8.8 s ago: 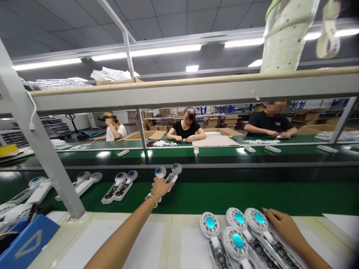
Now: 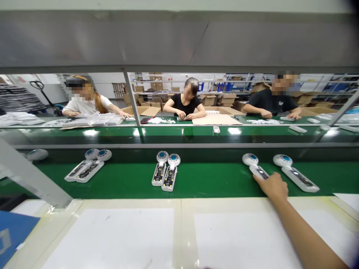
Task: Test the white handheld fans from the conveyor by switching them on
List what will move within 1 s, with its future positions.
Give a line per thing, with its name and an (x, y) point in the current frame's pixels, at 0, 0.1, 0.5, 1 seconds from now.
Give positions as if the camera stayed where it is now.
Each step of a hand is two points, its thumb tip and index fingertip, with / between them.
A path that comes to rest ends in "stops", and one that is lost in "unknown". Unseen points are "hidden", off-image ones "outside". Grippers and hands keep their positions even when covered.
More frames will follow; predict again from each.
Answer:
white handheld fan: (257, 169) (253, 169) (182, 204) (189, 211)
white handheld fan: (294, 173) (294, 173) (294, 173) (273, 174)
right hand: (254, 173)/(271, 170) (251, 173)/(265, 171) (201, 214)/(199, 200) (282, 174)/(282, 179)

